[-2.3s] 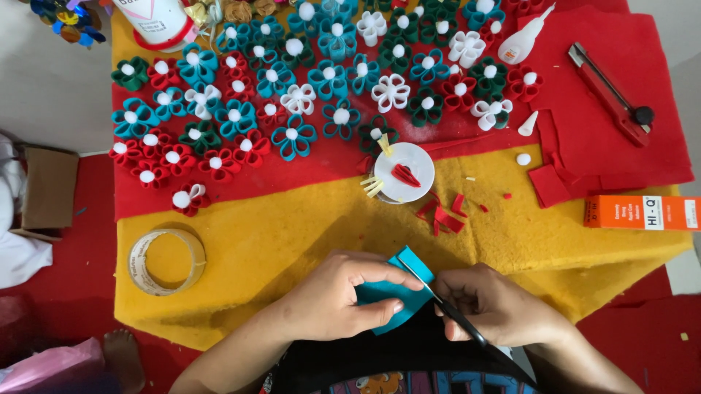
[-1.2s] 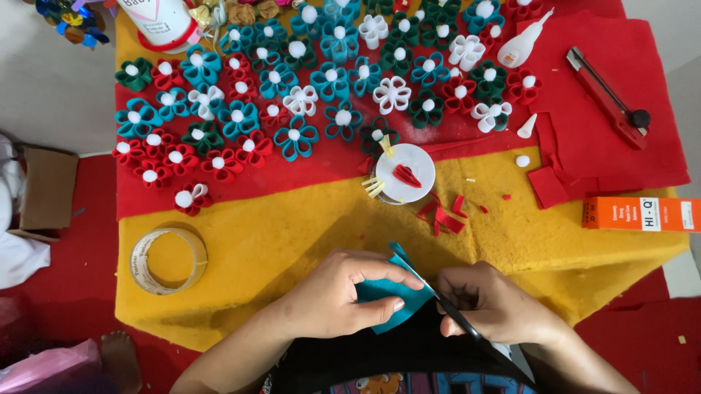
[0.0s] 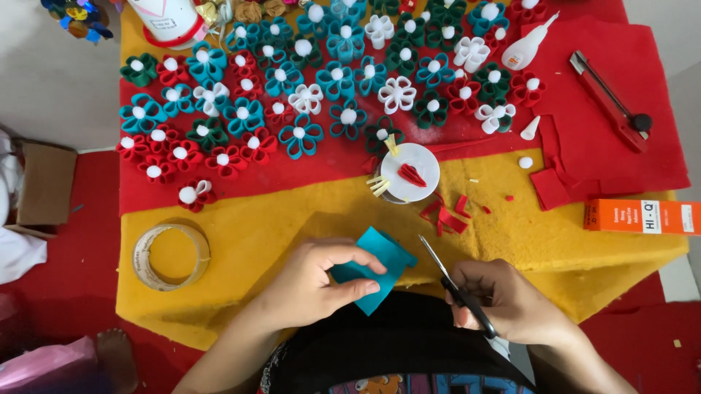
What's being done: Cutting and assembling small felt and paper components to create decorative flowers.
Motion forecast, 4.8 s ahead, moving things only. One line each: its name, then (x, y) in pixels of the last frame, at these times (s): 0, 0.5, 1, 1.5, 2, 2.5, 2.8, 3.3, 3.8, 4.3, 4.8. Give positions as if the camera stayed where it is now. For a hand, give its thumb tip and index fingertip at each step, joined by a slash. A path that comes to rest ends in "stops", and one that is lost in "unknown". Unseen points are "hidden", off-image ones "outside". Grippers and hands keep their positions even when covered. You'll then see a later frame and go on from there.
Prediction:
black-handled scissors: (457, 292) (456, 314) (448, 317) (446, 311) (444, 310) (441, 309) (440, 308) (438, 309) stops
teal felt piece: (376, 270) (379, 273) (390, 286) (386, 278) (381, 277) (384, 282) (382, 281) (382, 284) (378, 282) (380, 284) (379, 288)
left hand: (377, 284)/(381, 273) (384, 290)/(385, 282) (396, 305)/(401, 292) (390, 294)/(397, 282) (386, 294)/(399, 280) (389, 298)/(401, 284) (387, 298)/(400, 282) (388, 301)/(400, 285) (386, 299)/(398, 282) (388, 300)/(400, 283) (388, 305)/(400, 287)
right hand: (456, 314)/(455, 312) (462, 336)/(435, 324) (458, 344)/(433, 327) (450, 335)/(443, 325) (445, 333)/(446, 326) (443, 333)/(437, 324) (443, 331)/(442, 325) (443, 332)/(437, 324) stops

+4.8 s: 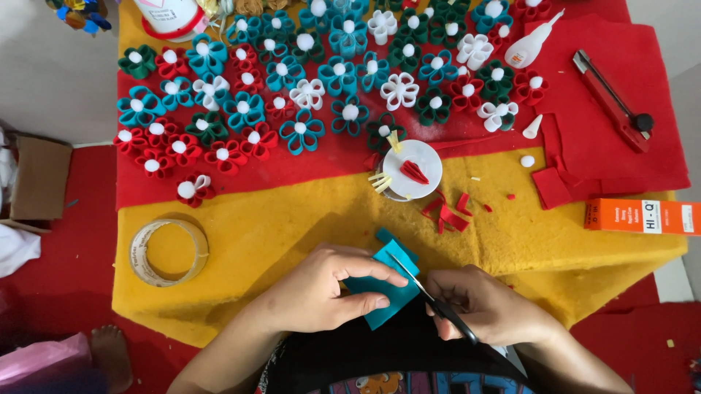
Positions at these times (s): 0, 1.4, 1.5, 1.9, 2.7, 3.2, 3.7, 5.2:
black-handled scissors: (436, 303) (433, 302) (433, 301) (432, 300) (464, 276) (465, 275) (468, 274) (443, 293)
teal felt piece: (381, 285) (381, 294) (380, 294) (380, 293) (324, 232) (319, 237) stops
narrow teal felt strip: hidden (404, 260) (403, 258) (397, 255) (385, 256) (387, 257) (382, 249) (417, 256)
left hand: (390, 302)/(403, 283) (392, 307)/(408, 290) (392, 305)/(407, 288) (392, 305)/(407, 288) (350, 244)/(348, 235) (394, 274)/(379, 276) (387, 256)/(379, 263) (415, 269)/(414, 241)
right hand: (440, 328)/(435, 317) (439, 327)/(432, 317) (438, 325)/(433, 316) (434, 325)/(441, 315) (469, 307)/(469, 300) (470, 305)/(466, 298) (479, 308)/(467, 295) (441, 324)/(432, 296)

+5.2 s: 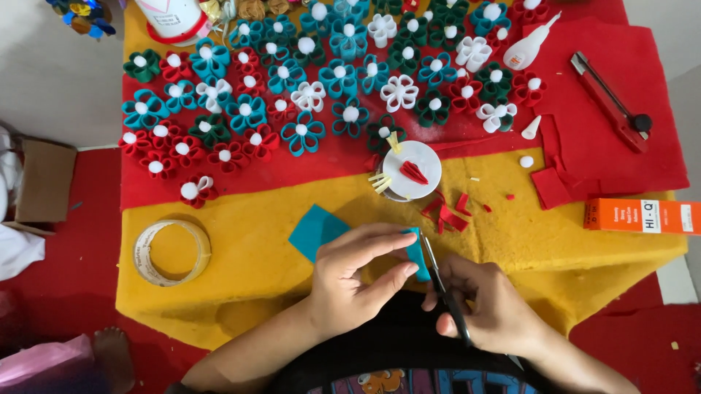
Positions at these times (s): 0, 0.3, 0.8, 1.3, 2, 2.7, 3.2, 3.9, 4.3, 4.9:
black-handled scissors: (442, 291) (450, 295) (444, 298) (442, 291) (451, 297) (451, 293) (455, 293) (456, 290) (455, 288) (462, 288)
narrow teal felt strip: (416, 254) (412, 242) (414, 234) (414, 230) (424, 238) (427, 239) (435, 245) (438, 248) (437, 246) (444, 253)
left hand: (414, 267)/(413, 239) (409, 256)/(407, 237) (420, 259)/(412, 225) (421, 253)/(411, 216) (429, 260)/(421, 222) (435, 261)/(424, 220) (442, 268)/(435, 226) (446, 268)/(435, 224) (443, 268)/(434, 225) (449, 272)/(439, 223)
right hand: (440, 322)/(432, 295) (452, 328)/(430, 301) (452, 329)/(423, 304) (442, 320)/(438, 307) (455, 325)/(439, 313) (450, 317)/(446, 309) (463, 323)/(436, 305) (457, 316)/(449, 306) (455, 312)/(454, 305) (469, 314)/(444, 301)

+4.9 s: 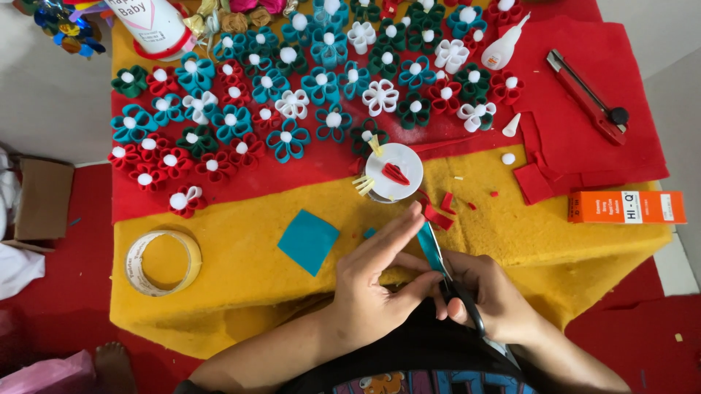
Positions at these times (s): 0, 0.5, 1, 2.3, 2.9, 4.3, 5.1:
black-handled scissors: (450, 285) (450, 290) (449, 291) (449, 286) (447, 286) (499, 250) (447, 276)
narrow teal felt strip: (429, 250) (428, 255) (428, 256) (433, 260) (432, 259) (419, 259) (390, 232)
left hand: (437, 269)/(422, 221) (428, 254)/(419, 265) (430, 254)/(421, 262) (432, 253)/(423, 261) (432, 250)/(424, 260) (417, 266)/(417, 256) (403, 258)/(395, 239)
right hand: (456, 309)/(435, 298) (454, 315)/(430, 299) (453, 317)/(434, 304) (452, 315)/(426, 296) (447, 310)/(438, 305) (449, 265)/(477, 248) (423, 303)/(434, 280)

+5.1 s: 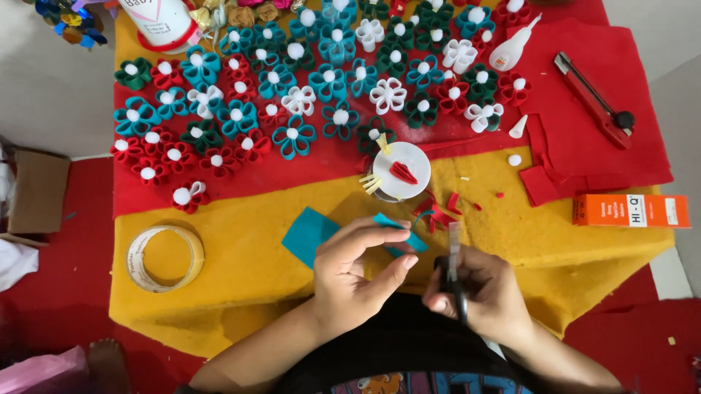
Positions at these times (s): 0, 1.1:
black-handled scissors: (453, 276) (435, 290)
left hand: (413, 257)/(406, 238) (409, 254)/(400, 205)
right hand: (430, 303)/(440, 280) (432, 318)/(427, 307)

